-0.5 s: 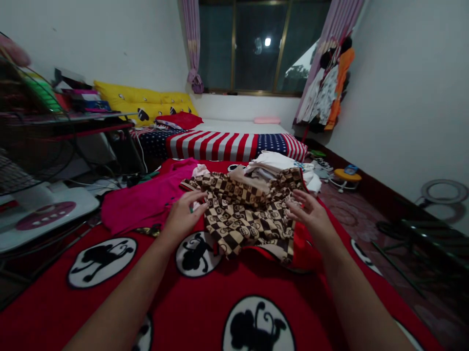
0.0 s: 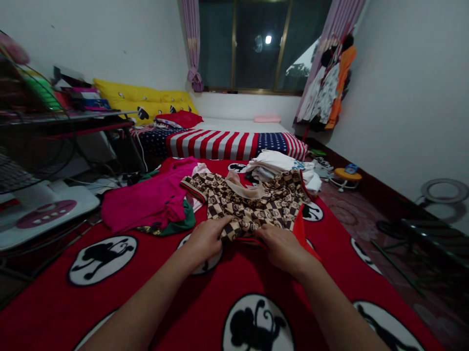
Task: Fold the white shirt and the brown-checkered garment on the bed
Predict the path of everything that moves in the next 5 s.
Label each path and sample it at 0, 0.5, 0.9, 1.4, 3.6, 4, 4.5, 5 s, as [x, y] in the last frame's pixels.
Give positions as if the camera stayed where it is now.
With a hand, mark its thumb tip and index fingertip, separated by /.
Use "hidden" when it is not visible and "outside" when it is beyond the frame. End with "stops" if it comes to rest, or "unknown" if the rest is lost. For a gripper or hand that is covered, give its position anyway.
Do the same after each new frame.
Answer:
brown-checkered garment with red panel: [249, 205] [238, 222] [237, 261] [240, 265] [253, 282] [257, 261] [260, 251] [249, 248]
left hand: [221, 239]/[234, 219] [175, 188]/[173, 199] [196, 192]/[201, 199] [238, 240]/[236, 220] unknown
right hand: [267, 251]/[258, 242] [303, 259]/[287, 248] [300, 216]/[291, 212] [265, 229]/[262, 226] [341, 280]/[333, 274] [287, 203]/[288, 205] [306, 197]/[306, 193] [262, 192]/[262, 186]

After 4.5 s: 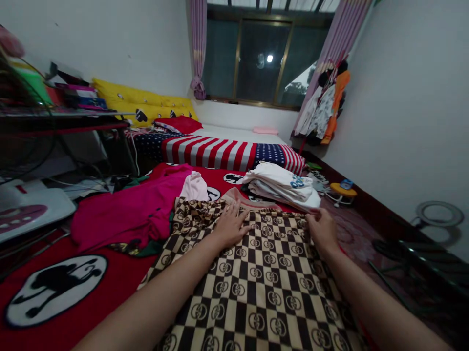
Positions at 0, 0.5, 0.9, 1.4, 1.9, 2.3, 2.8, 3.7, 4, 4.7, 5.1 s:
brown-checkered garment with red panel: [253, 278] [241, 274] [240, 272] [252, 278] [253, 279] [257, 279] [254, 279] [244, 281] [236, 283] [231, 278] [233, 282]
left hand: [251, 227]/[250, 210] [233, 206]/[232, 208] [240, 212]/[232, 199] [249, 227]/[249, 214] unknown
right hand: [305, 217]/[305, 213] [259, 208]/[258, 202] [264, 200]/[261, 197] [288, 205]/[288, 197] [316, 226]/[318, 230] [342, 240]/[349, 243] [308, 219]/[311, 224] [247, 230]/[251, 216] stops

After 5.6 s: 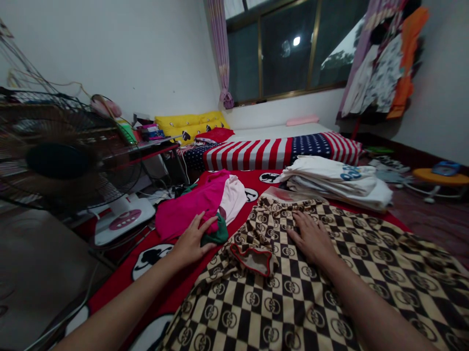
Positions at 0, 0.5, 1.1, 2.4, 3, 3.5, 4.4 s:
brown-checkered garment with red panel: [286, 283] [286, 283] [292, 285] [290, 283] [295, 276] [285, 261] [279, 258]
bunch of magenta, pink and green clothes: [199, 205] [201, 193] [200, 198] stops
left hand: [214, 242]/[218, 219] [214, 182]/[209, 173] [255, 261]/[259, 234] [256, 198]/[256, 198] [268, 215]/[264, 202] [269, 215]/[266, 203] [272, 215]/[267, 203]
right hand: [290, 228]/[294, 214] [291, 228]/[294, 215] [290, 228]/[293, 215] [290, 228]/[294, 215] [296, 224]/[301, 209] [286, 196]/[288, 186] [279, 191]/[281, 186]

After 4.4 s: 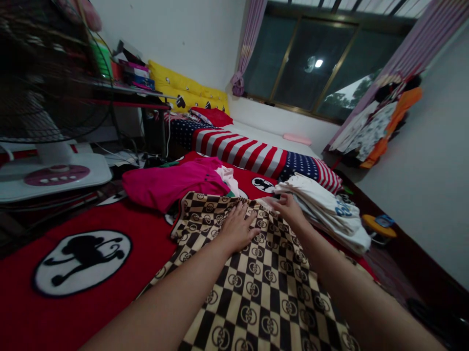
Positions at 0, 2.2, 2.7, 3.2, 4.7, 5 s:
brown-checkered garment with red panel: [253, 278] [256, 335] [256, 335] [245, 309] [277, 333] [280, 319]
left hand: [260, 229]/[257, 213] [173, 292]/[156, 286] [135, 341]/[128, 324] outside/[127, 346] outside outside

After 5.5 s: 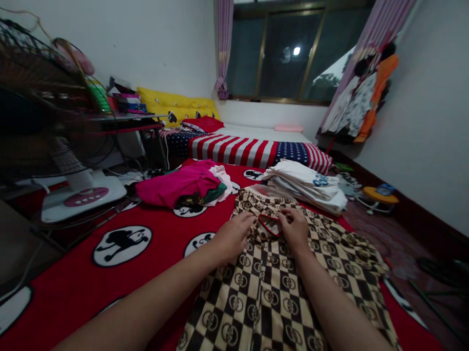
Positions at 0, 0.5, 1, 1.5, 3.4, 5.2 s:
brown-checkered garment with red panel: [278, 273] [279, 271] [275, 265] [275, 263] [280, 291] [271, 317]
left hand: [249, 235]/[261, 221] [255, 240]/[258, 221] [256, 241]/[257, 222] [257, 239]/[255, 221] [270, 244]/[276, 241] [296, 260]/[313, 251]
right hand: [281, 213]/[281, 211] [270, 235]/[276, 243] [250, 190]/[249, 191] [243, 187]/[244, 188] [367, 231]/[370, 241] unknown

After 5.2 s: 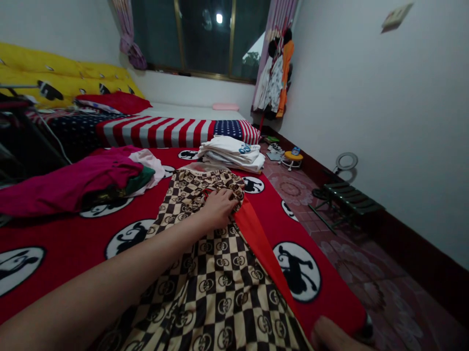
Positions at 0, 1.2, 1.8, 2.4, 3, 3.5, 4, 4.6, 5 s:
brown-checkered garment with red panel: [216, 263] [198, 245] [203, 231] [198, 241] [190, 264] [190, 264] [194, 250] [210, 213] [209, 221]
left hand: [227, 214]/[239, 203] [198, 188]/[197, 176] [191, 197]/[195, 181] [174, 189]/[183, 178] [165, 203]/[173, 195] outside/[135, 337] [127, 308]/[128, 320] [180, 195]/[174, 182] [173, 200]/[177, 195]

